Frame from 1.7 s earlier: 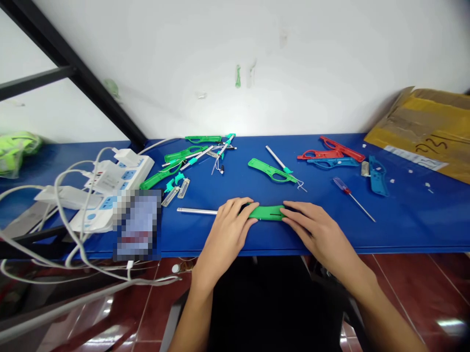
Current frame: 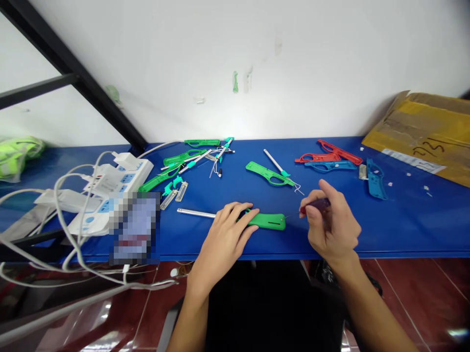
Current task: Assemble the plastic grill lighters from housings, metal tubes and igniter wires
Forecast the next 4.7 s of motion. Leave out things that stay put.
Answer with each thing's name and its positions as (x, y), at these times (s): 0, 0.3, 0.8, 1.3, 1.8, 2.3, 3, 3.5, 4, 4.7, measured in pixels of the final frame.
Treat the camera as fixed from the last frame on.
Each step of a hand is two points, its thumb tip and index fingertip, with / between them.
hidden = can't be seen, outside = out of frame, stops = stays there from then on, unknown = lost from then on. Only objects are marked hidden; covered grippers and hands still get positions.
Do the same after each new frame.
screwdriver with red and clear handle: (304, 208) (303, 216) (297, 206) (296, 205) (301, 204) (295, 203) (294, 205) (295, 212) stops
right hand: (305, 207)/(321, 182) (304, 218)/(320, 191) (299, 209)/(295, 189) (301, 206)/(291, 189) (303, 195)/(301, 180) (301, 203)/(292, 178) (301, 205)/(291, 183) (305, 209)/(289, 193) (298, 207)/(296, 192) (310, 208)/(296, 187)

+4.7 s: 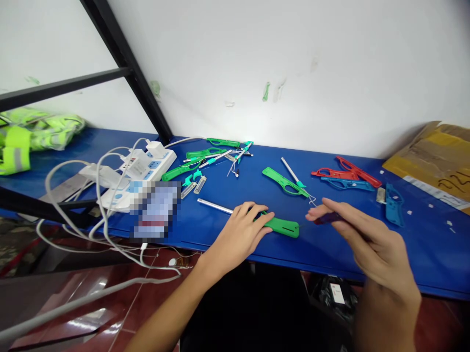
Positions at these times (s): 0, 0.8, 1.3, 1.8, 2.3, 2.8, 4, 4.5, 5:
assembled green grill lighter: (269, 222) (268, 222) (268, 221) (267, 221) (261, 221) (337, 207) (399, 200) hidden hidden
screwdriver with red and clear handle: (315, 220) (315, 214) (316, 215) (348, 217) (339, 222) stops
left hand: (271, 229)/(275, 215) (271, 229)/(275, 215) (271, 229)/(274, 215) (270, 229)/(274, 211) (261, 221)/(261, 194) (252, 215)/(250, 193) (263, 224)/(262, 204) (265, 225)/(263, 203) (242, 173)/(240, 164)
right hand: (328, 220)/(319, 197) (317, 214)/(314, 201) (314, 211)/(314, 201) (355, 229)/(359, 219) (270, 234)/(264, 212) (343, 225)/(317, 224) (396, 221)/(386, 207) unknown

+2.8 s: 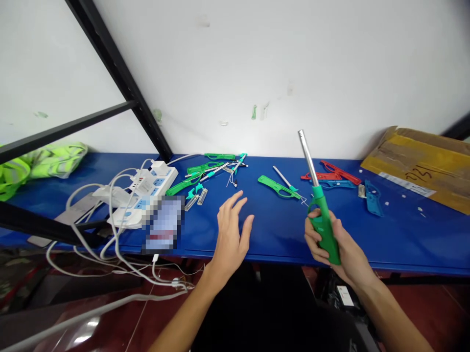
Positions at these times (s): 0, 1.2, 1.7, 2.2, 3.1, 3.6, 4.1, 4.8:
assembled green grill lighter: (320, 203) (366, 193) hidden hidden hidden hidden hidden hidden
green lighter housing half: (201, 168) (201, 168) (201, 168) (201, 168) (251, 158) (269, 202) (273, 210) (273, 210)
metal tube with teal collar and igniter wires: (238, 164) (238, 164) (238, 164) (238, 164) (238, 164) (238, 164) (238, 156) (288, 181)
left hand: (251, 218)/(248, 199) (262, 226)/(260, 208) (264, 227)/(261, 208) (239, 183)/(237, 175) (243, 148)/(244, 151) (232, 153)/(232, 158) (235, 157)/(237, 159) (287, 185)/(288, 193)
right hand: (326, 217)/(307, 219) (366, 209)/(360, 200) unknown

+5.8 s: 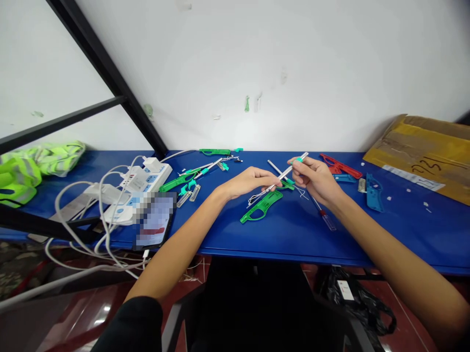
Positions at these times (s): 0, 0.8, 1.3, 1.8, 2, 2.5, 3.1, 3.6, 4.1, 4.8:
green lighter housing half: (262, 205) (262, 205) (262, 205) (262, 205) (253, 208) (249, 209) (260, 208) (254, 210) stops
metal tube with teal collar and igniter wires: (286, 171) (262, 163) (255, 191) (250, 204) (245, 207) (239, 215) stops
left hand: (281, 181)/(282, 189) (274, 167)/(271, 167) (260, 226)/(255, 207) (235, 212)/(238, 202) (228, 217)/(231, 210) (239, 219)/(242, 214) (233, 221)/(235, 217) (236, 219)/(240, 215) (237, 217)/(242, 213) (235, 222)/(242, 219)
right hand: (293, 163)/(289, 164) (282, 172)/(273, 181) (277, 190)/(274, 195) (267, 198)/(273, 210) (264, 205)/(261, 202) (257, 212)/(251, 210) (271, 211)/(265, 206) (261, 219)/(258, 217) (260, 212)/(257, 213) (257, 215)/(258, 216)

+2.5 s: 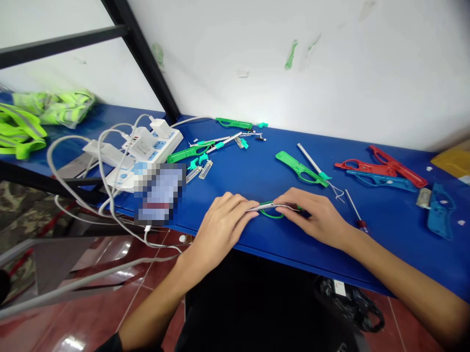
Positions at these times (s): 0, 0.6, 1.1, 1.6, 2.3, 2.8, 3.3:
green lighter housing half: (278, 209) (287, 206) (280, 209) (280, 208) (277, 210) (278, 208) (281, 203)
metal tube with teal collar and igniter wires: (257, 208) (252, 207) (252, 205) (254, 205) (254, 209) (255, 204) (255, 198)
left hand: (256, 213)/(260, 207) (247, 212)/(250, 208) (251, 211)/(256, 206) (252, 209)/(258, 204) (250, 213)/(258, 211) (250, 208)/(259, 206) (249, 204)/(262, 199)
right hand: (281, 210)/(273, 206) (296, 209)/(288, 201) (282, 217)/(277, 212) (283, 209)/(278, 209) (279, 212)/(279, 212) (280, 210)/(280, 210) (288, 203)/(282, 203)

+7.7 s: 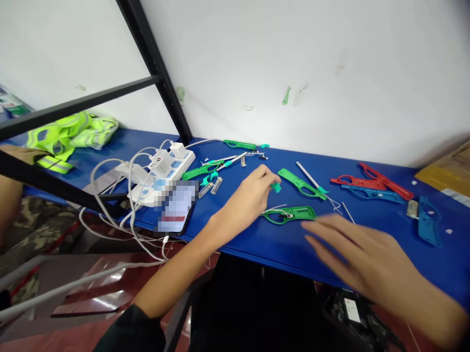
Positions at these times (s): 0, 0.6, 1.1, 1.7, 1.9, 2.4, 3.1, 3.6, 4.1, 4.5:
small teal plastic trigger: (276, 187) (261, 210) (276, 211) (280, 212) (279, 215) (277, 214) (280, 216) stops
left hand: (268, 183)/(282, 183) (268, 211)/(268, 197) (273, 216)/(279, 201) (269, 217)/(286, 205) (272, 216)/(276, 212) (271, 213)/(271, 212) (274, 212)/(276, 212) stops
right hand: (308, 235)/(295, 224) (292, 214)/(285, 214) (292, 210)/(290, 208) (295, 212)/(286, 210) (294, 213)/(285, 210) (294, 218)/(285, 216) stops

